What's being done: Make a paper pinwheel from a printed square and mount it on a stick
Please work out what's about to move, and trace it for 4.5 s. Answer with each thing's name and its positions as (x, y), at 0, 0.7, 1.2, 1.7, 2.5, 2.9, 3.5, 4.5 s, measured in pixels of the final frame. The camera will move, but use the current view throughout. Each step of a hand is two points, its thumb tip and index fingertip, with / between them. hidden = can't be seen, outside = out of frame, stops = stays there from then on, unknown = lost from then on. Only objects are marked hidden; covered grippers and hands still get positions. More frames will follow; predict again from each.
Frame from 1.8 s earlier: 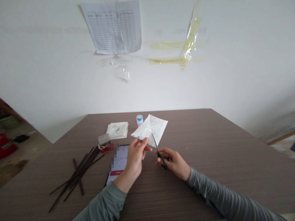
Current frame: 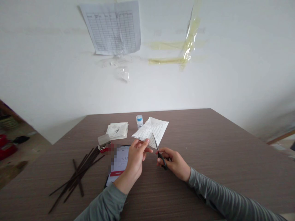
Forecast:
printed paper square: (151, 131) (151, 132) (148, 129) (155, 135) (158, 138) (161, 133) (161, 135) (157, 133)
black-handled scissors: (159, 153) (159, 154) (161, 155) (176, 136) (175, 138) (177, 136) (176, 137) (173, 137)
left hand: (154, 137)/(144, 144) (154, 138)/(145, 143) (150, 136)/(143, 141) (153, 138)/(147, 143) (154, 140)/(150, 144) (158, 141)/(152, 145) (157, 143)/(151, 146) (158, 143)/(154, 146)
right hand: (151, 161)/(154, 157) (152, 161)/(155, 157) (156, 161)/(156, 158) (171, 140)/(172, 134) (170, 140)/(172, 137) (171, 139)/(174, 135) (169, 138)/(173, 136) (164, 138)/(171, 137)

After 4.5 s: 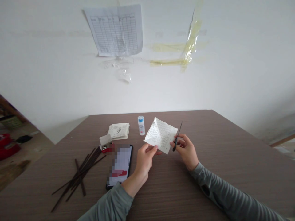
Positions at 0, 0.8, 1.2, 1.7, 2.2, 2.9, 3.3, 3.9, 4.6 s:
printed paper square: (161, 135) (160, 134) (159, 133) (149, 128) (148, 128) (146, 127) stops
black-handled scissors: (177, 139) (175, 140) (175, 140) (170, 148) (165, 154) (162, 160) stops
left hand: (162, 145)/(158, 147) (163, 147)/(159, 150) (161, 146)/(158, 149) (154, 141)/(148, 145) (154, 140)/(148, 144) (153, 139)/(146, 143) stops
right hand: (168, 140)/(174, 138) (165, 142)/(172, 139) (166, 143)/(171, 139) (164, 149)/(163, 147) (159, 157)/(161, 158) (156, 166)/(158, 164) stops

